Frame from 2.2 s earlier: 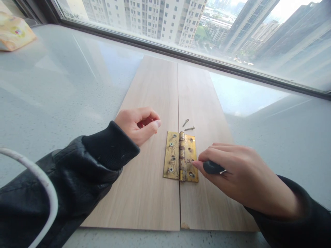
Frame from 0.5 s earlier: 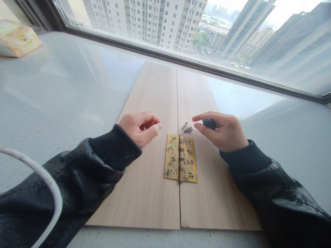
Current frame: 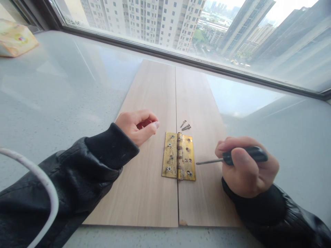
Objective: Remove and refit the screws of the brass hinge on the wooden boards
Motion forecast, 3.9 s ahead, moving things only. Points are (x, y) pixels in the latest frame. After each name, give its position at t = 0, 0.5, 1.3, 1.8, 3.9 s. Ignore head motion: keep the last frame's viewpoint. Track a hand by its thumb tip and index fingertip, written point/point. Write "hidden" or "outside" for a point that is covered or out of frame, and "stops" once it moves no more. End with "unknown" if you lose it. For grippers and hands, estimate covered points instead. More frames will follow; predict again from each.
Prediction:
black-handled screwdriver: (230, 158) (226, 169) (217, 191) (213, 187) (186, 176)

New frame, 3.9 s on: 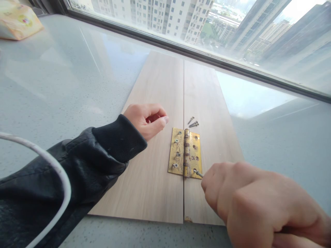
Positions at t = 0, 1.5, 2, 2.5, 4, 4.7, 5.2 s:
black-handled screwdriver: (200, 175) (206, 177) (208, 175) (209, 174) (202, 177) (231, 177) (204, 177)

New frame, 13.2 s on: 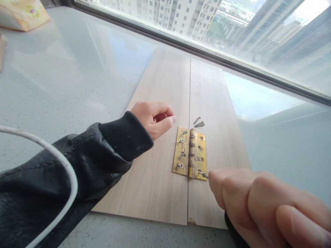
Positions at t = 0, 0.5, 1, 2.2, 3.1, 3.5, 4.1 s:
black-handled screwdriver: hidden (208, 178) (207, 176) (212, 178) (213, 178) (287, 228) (252, 200)

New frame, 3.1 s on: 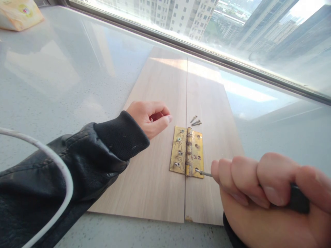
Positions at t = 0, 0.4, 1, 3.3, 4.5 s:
black-handled screwdriver: (208, 175) (278, 221) (245, 195) (259, 244) (277, 208)
right hand: (308, 175)/(281, 211) (311, 203)/(267, 222) (281, 187)/(246, 195) unknown

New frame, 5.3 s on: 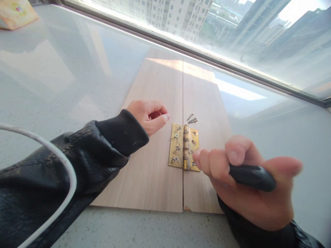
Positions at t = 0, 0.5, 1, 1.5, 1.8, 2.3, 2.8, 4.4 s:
black-handled screwdriver: (241, 174) (245, 174) (232, 173) (240, 179) (255, 182) (247, 177) (267, 176) hidden
right hand: (310, 164)/(234, 170) (313, 178)/(229, 175) unknown

